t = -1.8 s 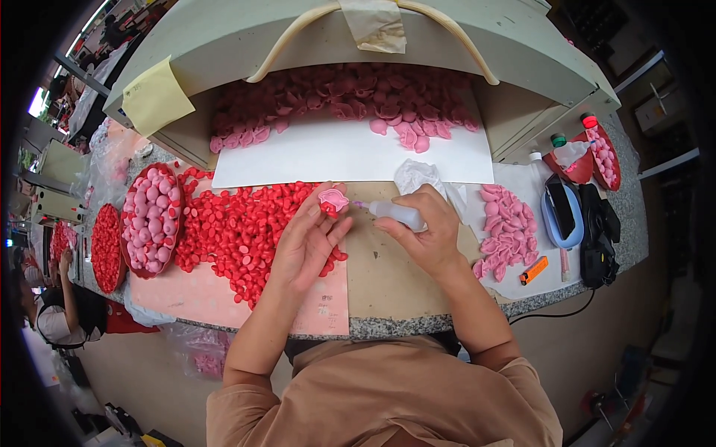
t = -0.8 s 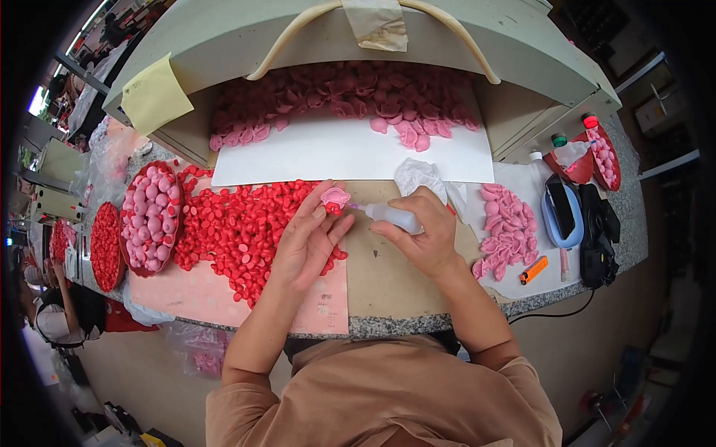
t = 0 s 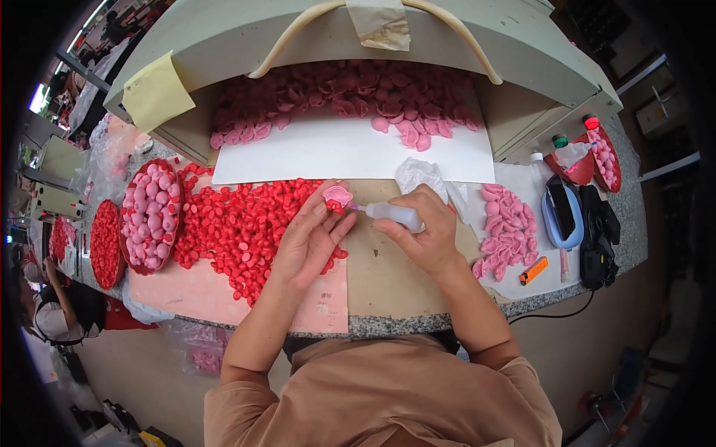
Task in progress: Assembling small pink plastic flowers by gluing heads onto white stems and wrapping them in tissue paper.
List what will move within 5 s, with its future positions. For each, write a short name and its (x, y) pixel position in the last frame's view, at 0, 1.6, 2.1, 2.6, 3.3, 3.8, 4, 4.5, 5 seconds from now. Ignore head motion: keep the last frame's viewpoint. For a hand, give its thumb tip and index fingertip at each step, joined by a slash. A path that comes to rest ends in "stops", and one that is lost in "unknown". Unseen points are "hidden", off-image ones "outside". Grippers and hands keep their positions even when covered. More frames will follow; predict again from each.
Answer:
small translucent glue bottle with purple nozzle: (395, 215) (519, 248) (474, 248) (433, 262) (410, 231) (407, 237) (403, 241) (405, 234) (403, 242)
pink plastic shell with red feet: (337, 198) (333, 202) (340, 206) (357, 216) (364, 222) (364, 226) (363, 223) (364, 224) (363, 232)
pink plastic half shell: hidden hidden (442, 250) (415, 251) (374, 220) (372, 222) (370, 223) (372, 224) (369, 232)
left hand: (321, 207)/(332, 183) (314, 206)/(329, 186) (318, 208)/(337, 189) (337, 214)/(358, 198) (348, 217)/(367, 203) (351, 221)/(369, 206) (356, 225)/(367, 206) (362, 238)/(362, 211) (357, 245)/(355, 226)
right hand: (376, 225)/(395, 207) (504, 241)/(512, 231) (452, 256)/(455, 244) (422, 264)/(419, 243) (377, 237)/(375, 209) (377, 238)/(373, 213) (375, 240)/(370, 215) (375, 243)/(374, 211) (369, 246)/(369, 217)

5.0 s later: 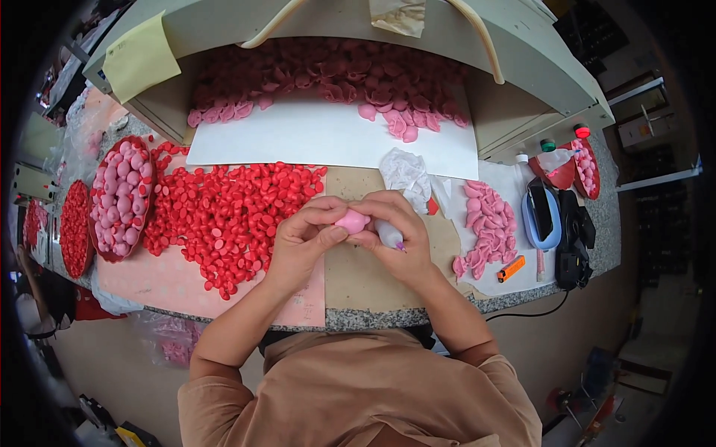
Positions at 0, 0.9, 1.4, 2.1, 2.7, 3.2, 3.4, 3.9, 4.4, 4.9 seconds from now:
small translucent glue bottle with purple nozzle: (389, 235) (382, 234) (386, 226) (416, 219) (408, 219) (395, 222) (395, 220) (402, 213) (400, 213) (403, 205)
pink plastic shell with red feet: (348, 222) (332, 225) (334, 216) (380, 204) (363, 207) (354, 205) (354, 201) (364, 200) (366, 198) (360, 199)
pink plastic half shell: (354, 222) (336, 226) (337, 217) (384, 203) (366, 207) (361, 207) (360, 203) (373, 202) (374, 201) (367, 195)
left hand: (341, 236)/(340, 216) (318, 237)/(321, 217) (316, 228)/(317, 208) (360, 211)/(366, 193) (344, 214)/(351, 196) (353, 213)/(342, 179) (355, 211)/(342, 178) (361, 218)/(356, 190) (362, 217)/(358, 193) (346, 199)/(353, 186)
right hand: (352, 238)/(355, 207) (346, 236)/(338, 213) (349, 229)/(346, 208) (396, 211)/(394, 194) (385, 216)/(380, 198) (360, 225)/(360, 196) (360, 220)/(360, 192) (372, 211)/(364, 187) (374, 208)/(364, 189) (377, 199)/(364, 185)

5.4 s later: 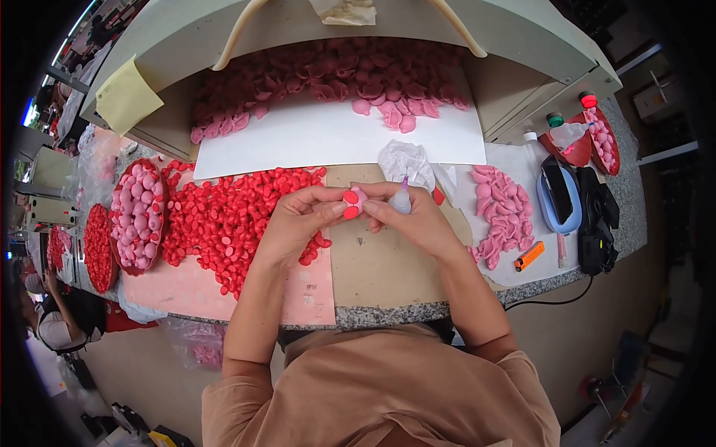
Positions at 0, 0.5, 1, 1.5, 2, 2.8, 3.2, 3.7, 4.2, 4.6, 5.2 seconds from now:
pink plastic shell with red feet: (352, 202) (351, 209) (351, 211) (351, 214) (351, 212) (352, 212) (353, 218) (353, 223) (352, 224) (349, 208) (353, 207)
pink plastic half shell: (359, 198) (357, 204) (356, 205) (356, 209) (355, 206) (357, 208) (359, 217) (358, 221) (358, 221) (355, 210) (355, 206)
left hand: (338, 205)/(346, 194) (341, 213)/(344, 202) (341, 214)/(345, 204) (342, 220)/(346, 209) (339, 219)/(342, 201) (337, 212)/(348, 203) (340, 218)/(351, 210) (340, 224)/(349, 220) (339, 226)/(347, 223) (333, 209)/(347, 211) (346, 221)/(349, 198)
right hand: (368, 206)/(357, 191) (365, 210)/(355, 200) (362, 214)/(354, 202) (362, 218)/(354, 204) (363, 212)/(351, 196) (365, 214)/(351, 201) (367, 221)/(353, 205) (366, 228)/(353, 213) (364, 228)/(352, 212) (360, 210)/(350, 197) (357, 222)/(352, 198)

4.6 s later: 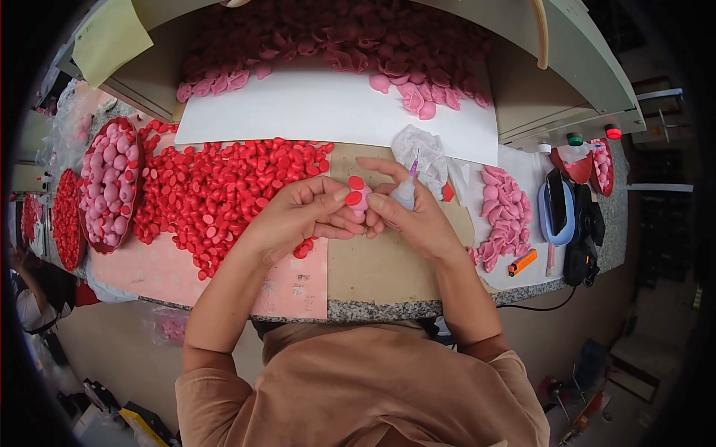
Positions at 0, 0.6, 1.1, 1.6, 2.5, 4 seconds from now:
small translucent glue bottle with purple nozzle: (403, 194) (405, 206) (401, 217) (406, 212) (413, 195) (397, 201)
pink plastic half shell: (364, 198) (365, 193) (363, 205) (364, 202) (362, 181) (356, 193)
left hand: (340, 193)/(352, 197) (353, 210)/(358, 183) (351, 214)/(354, 194) (355, 211)/(357, 184) (336, 185)/(346, 159) (343, 206)/(350, 185)
right hand: (371, 199)/(358, 182) (367, 213)/(364, 185) (360, 217)/(360, 190) (364, 214)/(363, 186) (376, 193)/(369, 174) (366, 205)/(360, 193)

